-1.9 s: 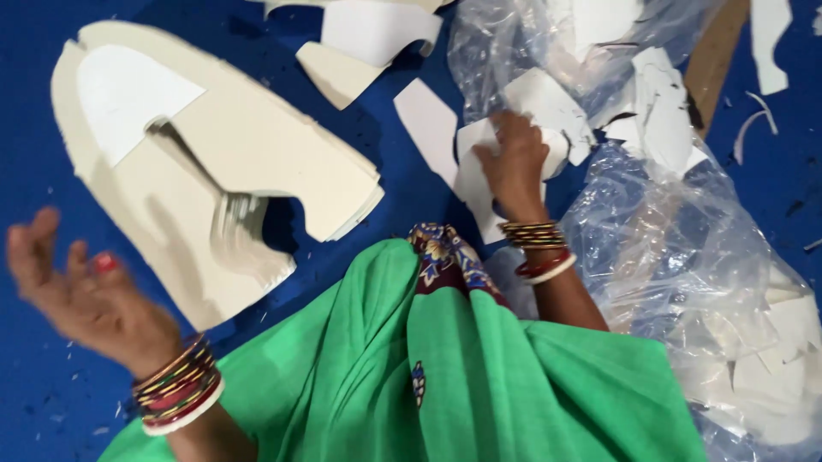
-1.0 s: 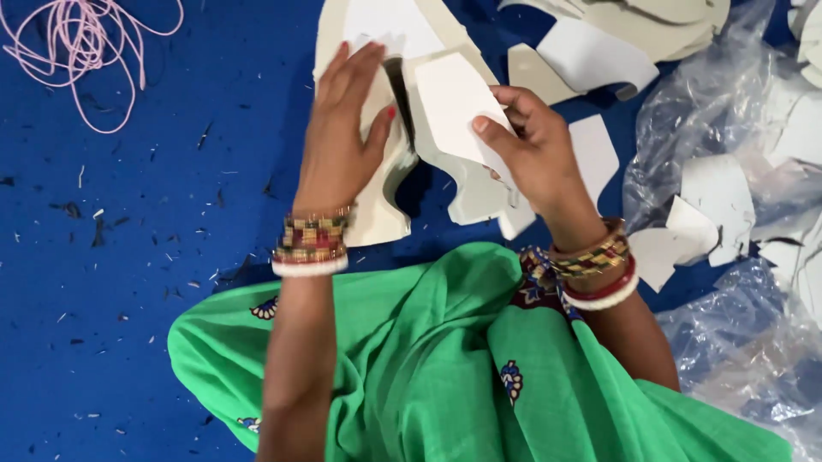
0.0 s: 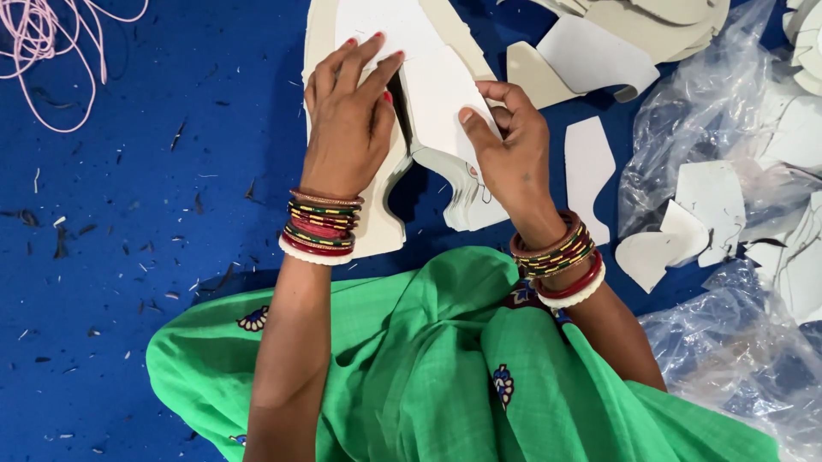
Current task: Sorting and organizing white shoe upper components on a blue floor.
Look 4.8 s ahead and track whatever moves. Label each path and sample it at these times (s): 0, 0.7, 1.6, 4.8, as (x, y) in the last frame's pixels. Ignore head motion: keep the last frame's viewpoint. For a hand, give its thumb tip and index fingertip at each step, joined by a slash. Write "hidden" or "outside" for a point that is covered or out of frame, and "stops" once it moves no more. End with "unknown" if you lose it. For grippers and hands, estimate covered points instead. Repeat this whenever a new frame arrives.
white curved side lining piece: (443, 100) (439, 99) (453, 124) (426, 117)
bundle of white lining pieces: (799, 250) (799, 250) (799, 250) (792, 296)
left hand: (382, 104)/(400, 55) (390, 103)/(403, 60) (424, 122)/(407, 67) unknown
right hand: (465, 112)/(473, 89) (457, 115)/(470, 89) (486, 210)/(502, 184) (790, 267)/(820, 235)

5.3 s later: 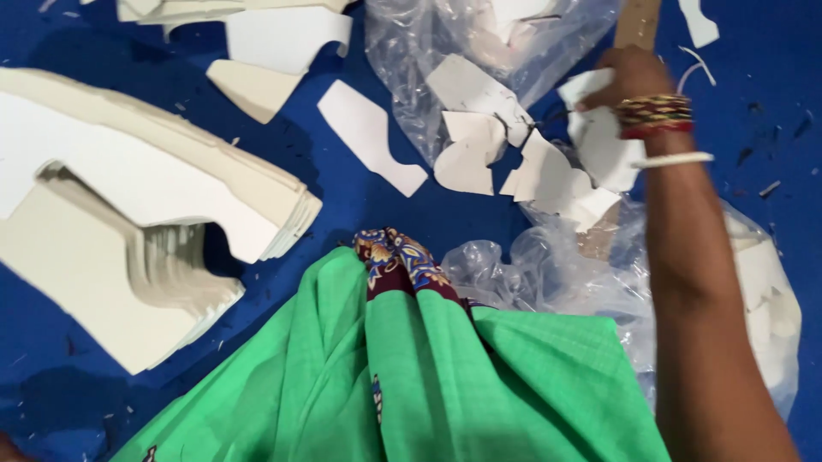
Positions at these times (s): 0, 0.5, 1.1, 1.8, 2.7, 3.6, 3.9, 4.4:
bundle of white lining pieces: (604, 131) (564, 142) (217, 275) (253, 237) (267, 223) (621, 77) (583, 96) (481, 126)
small bunch of white cutouts: hidden hidden hidden hidden hidden (326, 199) (338, 174) (333, 204)
left hand: (43, 390)/(66, 310) (112, 416)/(148, 325) (196, 267)/(271, 194) (323, 312)/(200, 246) (310, 273)/(229, 221) (373, 221)/(368, 175) (371, 206)/(350, 175) (410, 254)/(335, 224)
right hand: (584, 108)/(604, 63) (537, 194)/(494, 141) (357, 345)/(335, 328) (367, 279)/(331, 214) (348, 254)/(327, 213) (650, 121)/(678, 81) (607, 136)/(625, 97) (525, 163)/(521, 130)

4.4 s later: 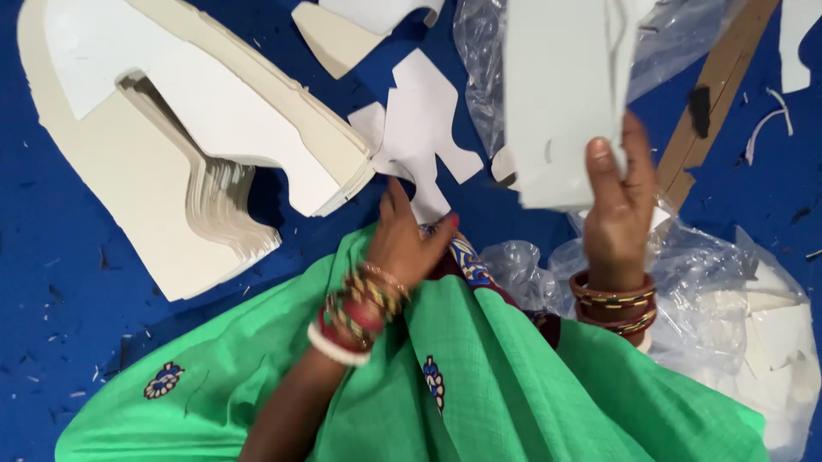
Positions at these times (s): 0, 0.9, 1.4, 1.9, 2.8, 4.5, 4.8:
bundle of white lining pieces: (565, 96) (464, 91) (621, 71) (662, 70) (556, 95) stops
small bunch of white cutouts: (406, 144) (393, 126) stops
white curved side lining piece: hidden hidden (474, 156) (531, 152) (437, 198) (515, 173) (519, 178)
white curved side lining piece: hidden (443, 99) (407, 120) (415, 120) (456, 151) hidden (537, 119)
left hand: (451, 217)/(384, 175) (443, 208)/(453, 158) (340, 165)/(340, 127) (371, 175)/(368, 125) (412, 184)/(428, 162) (500, 194)/(483, 165) (503, 209)/(468, 164)
right hand: (598, 141)/(599, 109) (480, 164)/(478, 121) (648, 107)/(668, 72) (659, 146)/(686, 110) (481, 196)/(475, 168) unknown

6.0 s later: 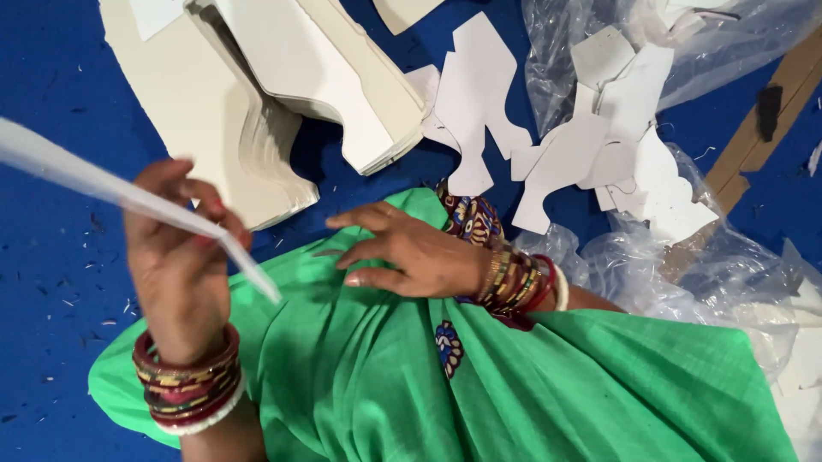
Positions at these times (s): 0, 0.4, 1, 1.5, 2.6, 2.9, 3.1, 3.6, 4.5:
white curved side lining piece: (122, 193) (138, 175) (190, 130) (211, 132) (214, 131) (209, 134) (205, 133) (205, 131) (219, 126)
left hand: (210, 219)/(179, 168) (165, 229)/(111, 189) (195, 169)/(136, 117) (213, 164)/(167, 110) (260, 229)/(209, 184) (255, 227)/(229, 201) (254, 227)/(230, 203) (244, 221)/(227, 200) (288, 166)/(195, 110)
right hand: (356, 271)/(334, 249) (341, 271)/(304, 246) (256, 88)/(217, 33) (262, 85)/(220, 32) (219, 102)/(164, 50) (219, 95)/(164, 44) (215, 96)/(166, 48) (216, 95)/(166, 44) (234, 97)/(186, 40)

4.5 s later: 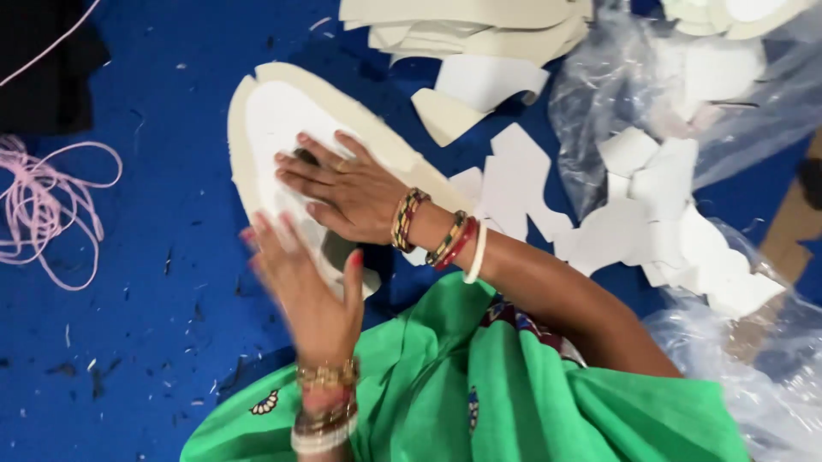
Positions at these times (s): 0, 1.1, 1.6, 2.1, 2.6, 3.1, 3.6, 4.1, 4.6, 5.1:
cream U-shaped shoe upper: (475, 19) outside outside outside outside (302, 164) (299, 200) stops
white rounded toe cap piece: hidden hidden hidden hidden hidden hidden hidden (714, 58) (741, 18) (436, 171)
left hand: (357, 256)/(290, 222) (209, 274)/(218, 223) (251, 247)/(216, 211) (252, 274)/(218, 241) (270, 260)/(217, 222) (278, 276)/(263, 254) (303, 258)/(258, 238) unknown
right hand: (315, 205)/(283, 169) (562, 26)/outside unknown

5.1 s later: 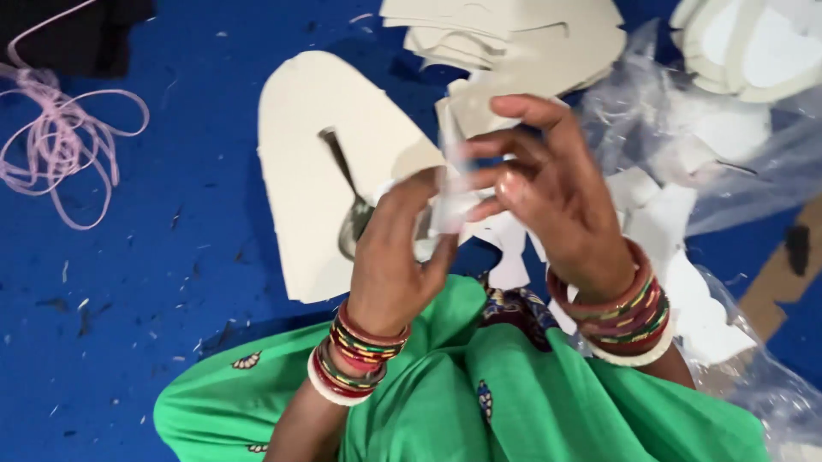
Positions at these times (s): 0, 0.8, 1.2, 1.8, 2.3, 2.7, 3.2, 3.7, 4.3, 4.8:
white rounded toe cap piece: (450, 167) (245, 148) (278, 139) (261, 101) (267, 109) (272, 111) (271, 116) (276, 115) (284, 119) (296, 102)
white rounded toe cap piece: (443, 212) (367, 265) stops
left hand: (452, 230)/(436, 178) (228, 185)/(208, 156) (249, 159)/(231, 126) (240, 142)/(210, 113) (250, 148)/(237, 129) (258, 148)/(243, 130) (258, 147)/(243, 132) (260, 146)/(253, 127) (267, 150)/(250, 129) (307, 134)/(270, 80)
right hand: (505, 171)/(509, 100) (301, 145)/(293, 112) (248, 100)/(250, 74) (294, 65)/(292, 48) (292, 93)/(279, 68) (298, 94)/(281, 67) (300, 99)/(282, 86) (309, 102)/(286, 85) (318, 115)/(271, 89) (313, 114)/(294, 62)

